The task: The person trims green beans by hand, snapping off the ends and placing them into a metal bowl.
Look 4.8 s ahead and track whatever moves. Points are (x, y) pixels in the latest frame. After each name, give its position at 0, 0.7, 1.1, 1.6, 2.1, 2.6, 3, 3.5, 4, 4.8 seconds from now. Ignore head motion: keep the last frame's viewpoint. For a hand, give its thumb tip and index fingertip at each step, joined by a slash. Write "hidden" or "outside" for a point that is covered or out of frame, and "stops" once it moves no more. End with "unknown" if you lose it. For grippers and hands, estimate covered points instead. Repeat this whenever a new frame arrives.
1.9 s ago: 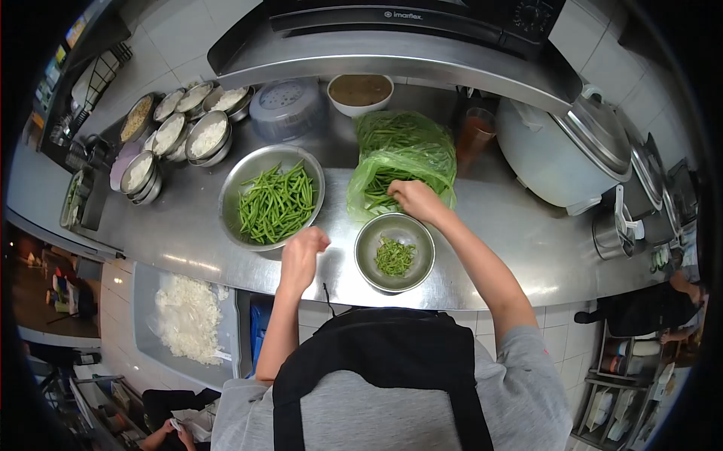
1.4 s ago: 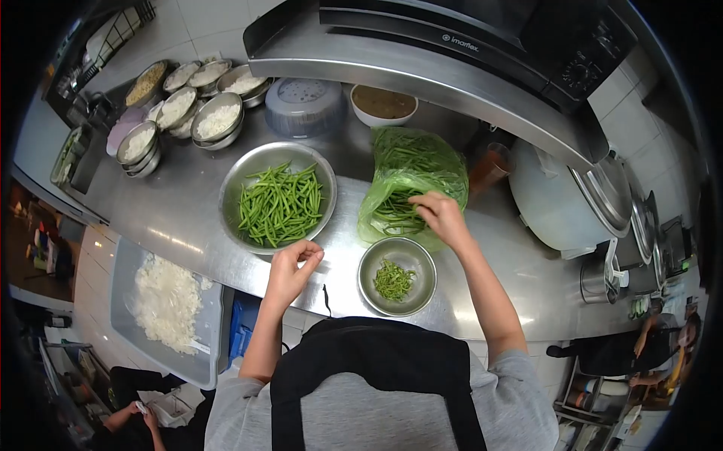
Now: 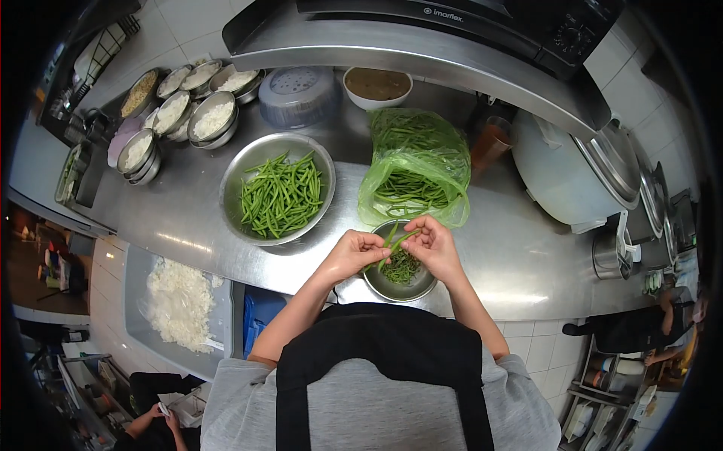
small bunch of green beans: (390, 244) (381, 260) (374, 254) (375, 258) (374, 216) (387, 224) (378, 229) hidden hidden hidden
left hand: (389, 248)/(392, 250) (383, 259)/(385, 262) (379, 250)/(386, 252) (380, 253)/(384, 259) (372, 209)/(375, 204) (382, 217)/(380, 209) (376, 226)/(375, 216) (283, 202)/(276, 182) (321, 208)/(332, 225) (410, 222)/(412, 194)
right hand: (404, 239)/(407, 228) (411, 242)/(410, 238) (454, 211)/(449, 213) (403, 243)/(402, 238) (404, 246)/(404, 244) (411, 243)/(406, 247) (406, 249)/(403, 251) (431, 207)/(431, 209) (389, 193)/(387, 194) (424, 212)/(426, 211)

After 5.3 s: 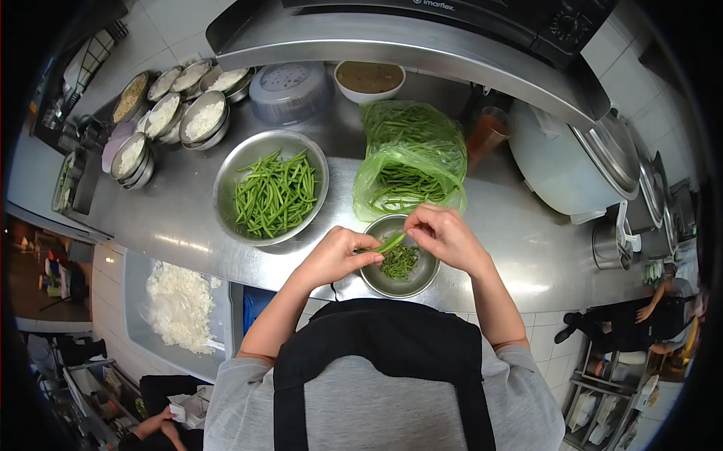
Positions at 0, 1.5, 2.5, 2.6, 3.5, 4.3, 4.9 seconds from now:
small bunch of green beans: (386, 245) (380, 262) (360, 217) (359, 216) (359, 227) (372, 255) hidden
left hand: (379, 257)/(379, 249) (377, 266)/(372, 265) (353, 201)/(360, 204) (354, 204)/(360, 206) (362, 220)/(358, 217) (381, 261)/(376, 256) (306, 192)/(295, 164)
right hand: (413, 229)/(414, 227) (405, 247)/(403, 244) (388, 232)/(391, 225) (393, 231)/(394, 225) (421, 231)/(425, 227) (401, 253)/(402, 253) (411, 188)/(411, 183)

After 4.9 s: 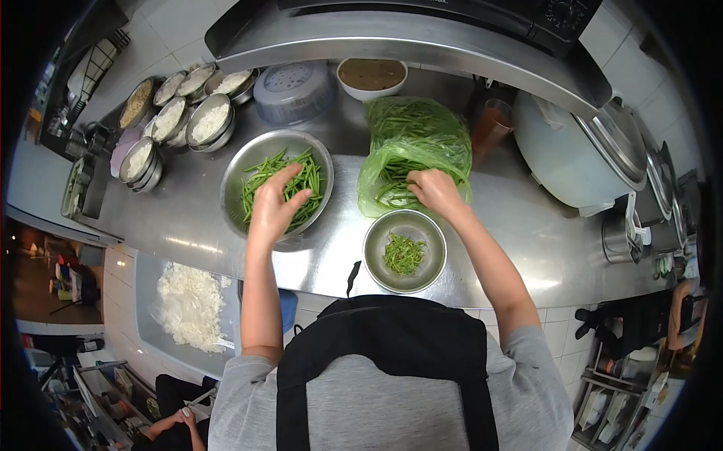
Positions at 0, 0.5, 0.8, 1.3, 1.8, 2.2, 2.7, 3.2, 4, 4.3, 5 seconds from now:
small bunch of green beans: hidden (406, 184) (409, 217) (382, 250) (376, 240) (360, 210) (383, 224) (267, 178) hidden hidden hidden
left hand: (309, 189)/(298, 162) (353, 222)/(353, 204) (410, 225)/(416, 218) (388, 247)/(387, 252) (381, 234)/(383, 236) (354, 198)/(360, 199) (370, 215)/(379, 213) (263, 171)/(271, 160) (335, 203)/(345, 208) (333, 212)/(344, 207) (320, 269)/(303, 240)
right hand: (416, 183)/(415, 178) (405, 181)/(410, 176) (408, 195)/(413, 192) (409, 223)/(408, 219) (420, 212)/(424, 203) (394, 243)/(399, 236) (411, 228)/(413, 229) (397, 245)/(403, 247) (439, 184)/(442, 185) (446, 209)/(439, 210) (412, 196)/(407, 185)

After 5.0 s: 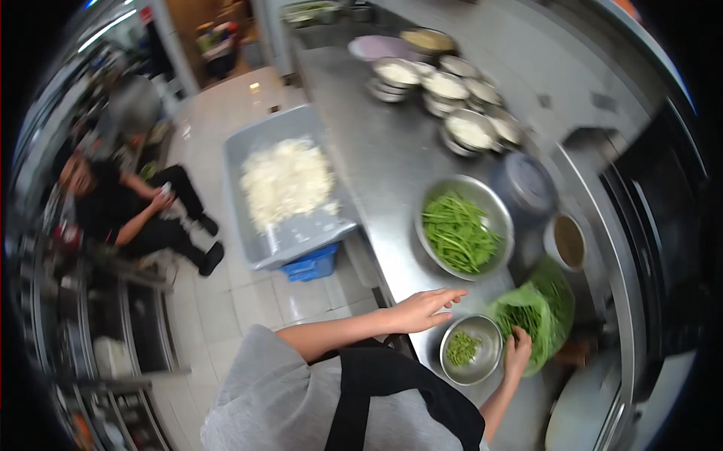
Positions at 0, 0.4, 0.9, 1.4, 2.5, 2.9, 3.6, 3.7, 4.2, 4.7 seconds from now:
green bean: hidden hidden (494, 313) (394, 350) (402, 349) hidden hidden hidden (344, 309) (429, 363)
left hand: (451, 312)/(466, 287) (360, 305)/(363, 281) (369, 331)/(376, 317) (387, 337)/(393, 336) (403, 341)/(412, 333) (399, 372)/(398, 366) (408, 376)/(402, 369) (414, 371)/(408, 367) (325, 286)/(336, 282) (432, 343)/(430, 343)
right hand: (512, 336)/(516, 327) (510, 320)/(512, 318) (503, 315)/(501, 308) (397, 356)/(400, 350) (469, 342)/(470, 350) (404, 365)/(402, 357) (416, 367)/(419, 369) (420, 363)/(423, 367) (490, 352)/(490, 350) (435, 376)/(440, 361)

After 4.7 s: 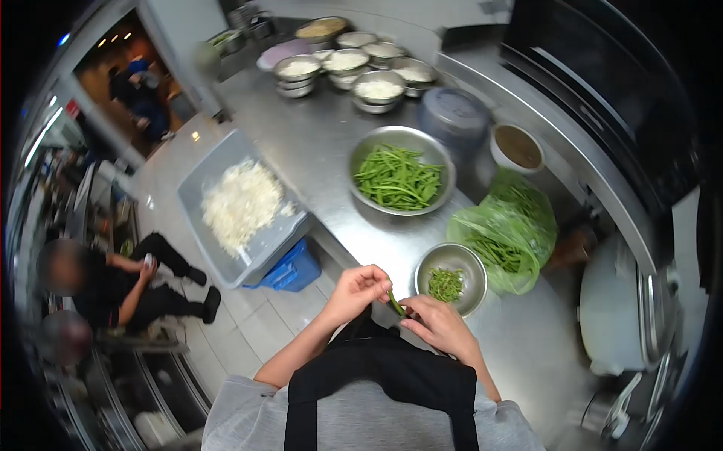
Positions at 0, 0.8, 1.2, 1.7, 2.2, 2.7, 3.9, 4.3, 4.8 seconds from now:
green bean: hidden hidden (507, 254) (466, 283) (464, 289) (462, 229) hidden hidden hidden
left hand: (388, 280)/(388, 282) (378, 172)/(384, 160) (385, 205)/(393, 197) (462, 285)/(463, 276) (460, 288)/(464, 287) (459, 202)/(467, 203) (437, 185)/(442, 166) (415, 212)/(418, 222) (357, 249)/(359, 249)
right hand: (408, 315)/(409, 298) (512, 257)/(512, 258) (509, 247)/(509, 248) (472, 282)/(474, 283) (475, 292)/(472, 295) (489, 264)/(487, 265) (466, 278)/(473, 288) (499, 255)/(506, 250) (470, 250)/(470, 249)

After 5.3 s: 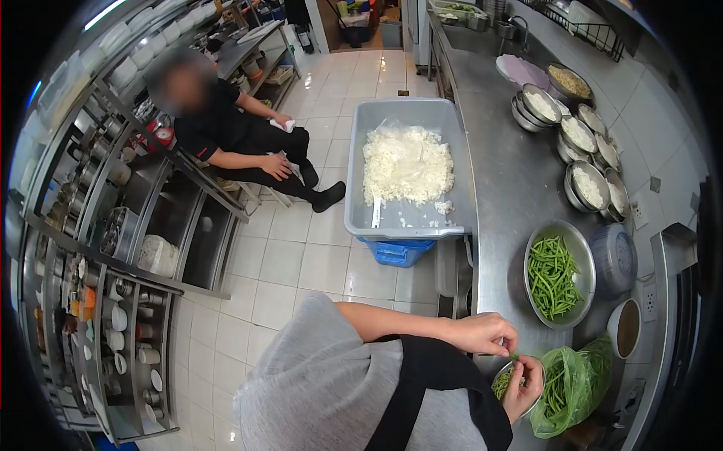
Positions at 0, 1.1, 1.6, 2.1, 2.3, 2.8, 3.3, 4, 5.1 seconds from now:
green bean: (514, 356) (515, 359) (518, 416) outside outside (541, 421) (524, 430) hidden hidden
left hand: (500, 356)/(507, 347) (501, 356)/(499, 349) (511, 402)/(507, 403) outside outside (534, 432)/(538, 428) (531, 427)/(534, 425) (561, 290)/(579, 263) (437, 365)/(438, 358)
right hand: (520, 360)/(521, 357) (526, 368)/(527, 369) (518, 439)/(516, 443) outside outside (517, 432)/(519, 426) (511, 444)/(510, 445) (529, 404)/(526, 406) (558, 398)/(559, 399)

